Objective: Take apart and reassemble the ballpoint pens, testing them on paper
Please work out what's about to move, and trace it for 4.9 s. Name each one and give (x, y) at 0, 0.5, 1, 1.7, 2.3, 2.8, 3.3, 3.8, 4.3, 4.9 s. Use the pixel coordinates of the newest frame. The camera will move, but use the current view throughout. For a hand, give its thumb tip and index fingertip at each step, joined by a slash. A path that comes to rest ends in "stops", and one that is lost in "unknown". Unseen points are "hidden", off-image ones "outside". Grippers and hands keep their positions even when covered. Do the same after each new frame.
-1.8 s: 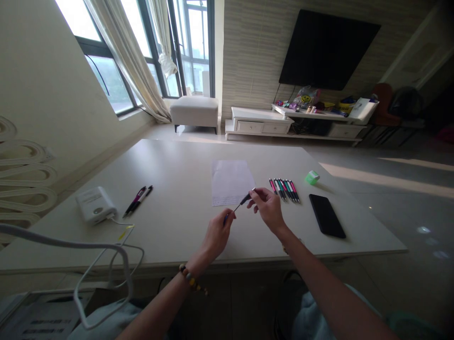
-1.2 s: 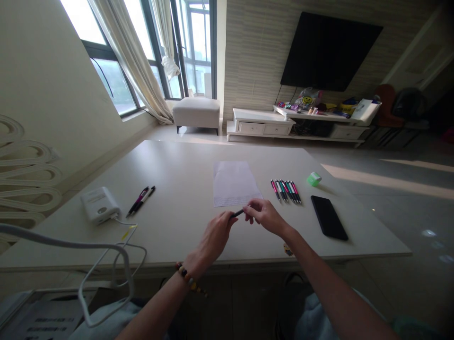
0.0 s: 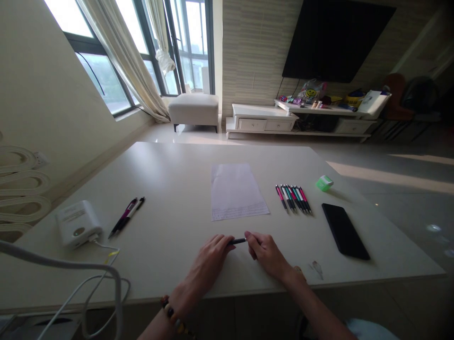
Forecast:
blue ballpoint pen: (236, 242) (237, 235) (237, 235) (239, 229) (221, 223) (281, 223) (296, 212) (250, 217) (255, 219) (251, 222)
white sheet of paper: (238, 190) (238, 190) (238, 190) (238, 190) (238, 190) (238, 190) (238, 190) (247, 204) stops
left hand: (233, 247)/(235, 243) (236, 241)/(238, 237) (236, 241)/(238, 236) (234, 234)/(241, 225) (223, 216)/(224, 216) (245, 246)/(247, 237) (242, 246)/(238, 226) (254, 271)/(248, 245) stops
right hand: (247, 234)/(253, 253) (245, 230)/(249, 246) (246, 231)/(251, 244) (247, 223)/(253, 239) (241, 225)/(240, 224) (295, 208)/(288, 214) (304, 192)/(302, 198) (249, 205)/(243, 216) (241, 218)/(237, 222) (238, 221)/(237, 229)

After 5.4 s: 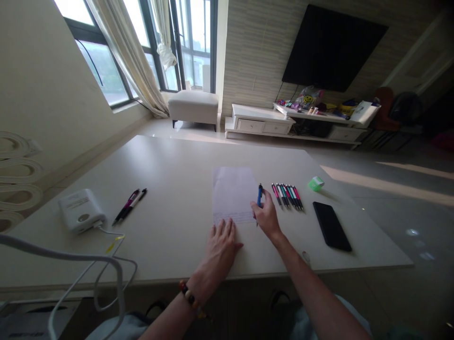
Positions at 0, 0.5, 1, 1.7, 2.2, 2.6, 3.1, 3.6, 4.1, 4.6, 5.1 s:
blue ballpoint pen: (259, 201) (263, 209) (245, 205) (274, 194) stops
white pen barrel: (139, 197) (139, 197) (139, 197) (139, 197) (140, 198) (189, 189) (236, 215) (241, 221) (240, 227) (236, 222) (235, 223)
black pen grip with tip: (126, 213) (126, 213) (126, 213) (126, 213) (125, 213) (198, 210) (254, 222) (259, 231) (259, 223) (249, 225) (248, 226)
left hand: (239, 243)/(236, 225) (264, 239)/(265, 245) (253, 224)/(251, 235) (203, 216)/(205, 219) (132, 212)/(127, 214) (198, 204)/(196, 207) (242, 212)/(229, 194) (247, 229)/(250, 223) (246, 228)/(244, 243) (238, 227)/(241, 226) (237, 227)/(239, 226)
right hand: (253, 203)/(254, 195) (259, 210)/(262, 191) (246, 221)/(247, 225) (276, 203)/(277, 206) (276, 200)/(277, 202) (253, 212)/(252, 222) (257, 223)/(261, 238) (256, 215)/(257, 237) (250, 221)/(258, 239) (250, 223)/(249, 231) (250, 224)/(248, 229)

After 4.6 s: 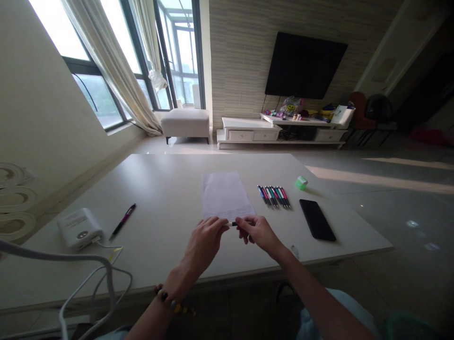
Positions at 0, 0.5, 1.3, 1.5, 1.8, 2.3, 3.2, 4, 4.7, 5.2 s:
white pen barrel: (226, 224) (225, 225) (225, 225) (225, 225) (225, 225) (225, 224) (226, 225) (225, 225) (223, 229) (219, 232)
left hand: (227, 227)/(230, 226) (226, 227)/(228, 227) (225, 227)/(227, 227) (225, 227)/(227, 226) (226, 227)/(228, 227) (225, 227)/(228, 227) (225, 227)/(227, 226) (224, 228)/(227, 226) (222, 231)/(225, 230) (218, 233)/(223, 235)

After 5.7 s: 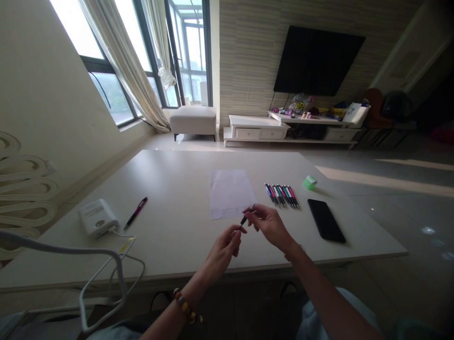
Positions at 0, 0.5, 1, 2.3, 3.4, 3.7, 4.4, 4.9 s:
white pen barrel: (233, 237) (231, 235) (230, 234) (229, 239) (233, 253) (229, 244) (231, 233) (239, 230)
black pen grip with tip: (246, 217) (254, 223) (250, 222) stops
thin pen ink refill: (239, 228) (235, 220) (234, 219) (232, 223) (255, 231) (253, 232) (245, 231) (245, 231)
left hand: (241, 231)/(246, 235) (236, 227)/(238, 235) (235, 226)/(236, 234) (234, 230)/(235, 238) (242, 231)/(246, 238) (233, 224)/(236, 228) (234, 223)/(233, 224) (245, 310)/(247, 311)
right hand: (246, 214)/(244, 215) (250, 219)/(251, 213) (250, 225)/(250, 215) (242, 217)/(242, 224) (254, 224)/(254, 229) (250, 224)/(251, 230) (257, 217)/(257, 224) (260, 316)/(252, 319)

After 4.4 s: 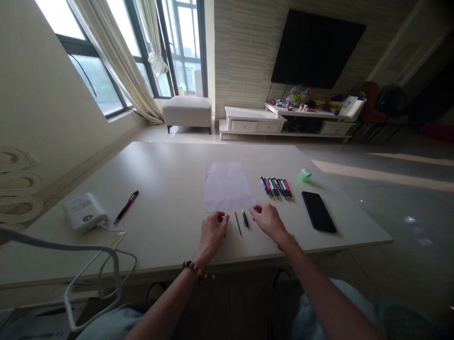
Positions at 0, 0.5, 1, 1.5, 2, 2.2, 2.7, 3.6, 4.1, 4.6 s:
white pen barrel: (225, 226) (233, 222) (233, 222) (231, 220) (219, 222) (219, 226) (229, 229) (219, 229) (214, 226) (218, 227)
thin pen ink refill: (238, 224) (238, 224) (238, 224) (238, 224) (233, 224) (235, 217) (241, 203) (220, 211) (219, 211) (222, 214)
left hand: (228, 215)/(227, 217) (238, 299)/(240, 300) (236, 310)/(237, 316) (232, 226)/(230, 228) (224, 228)/(223, 230) (228, 232)/(224, 234) (234, 237)/(231, 237) (227, 223)/(230, 223) (220, 218)/(223, 224) (223, 221)/(225, 229)
right hand: (251, 209)/(251, 216) (252, 304)/(245, 307) (251, 317)/(244, 322) (243, 234)/(249, 235) (239, 234)/(240, 232) (236, 228)/(239, 229) (236, 215)/(235, 217) (241, 221)/(241, 214) (244, 224)/(241, 221) (240, 219)/(239, 218)

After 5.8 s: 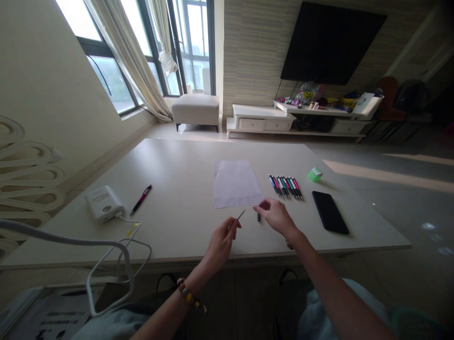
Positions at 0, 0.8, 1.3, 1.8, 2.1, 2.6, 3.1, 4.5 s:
black pen grip with tip: (258, 215) (251, 206) (246, 215) (241, 222) (242, 224) (239, 221) (240, 222) (244, 218)
left hand: (238, 223)/(240, 230) (238, 223)/(240, 231) (239, 223)/(242, 227) (238, 227)/(238, 231) (238, 229)/(240, 229) (236, 227)/(237, 227) (237, 228)/(238, 228) (237, 223)/(240, 220)
right hand: (252, 210)/(257, 211) (252, 203)/(252, 207) (246, 213)/(247, 214) (244, 218)/(246, 227) (244, 217)/(252, 236) (245, 215)/(250, 233) (245, 217)/(251, 233) (247, 210)/(254, 226)

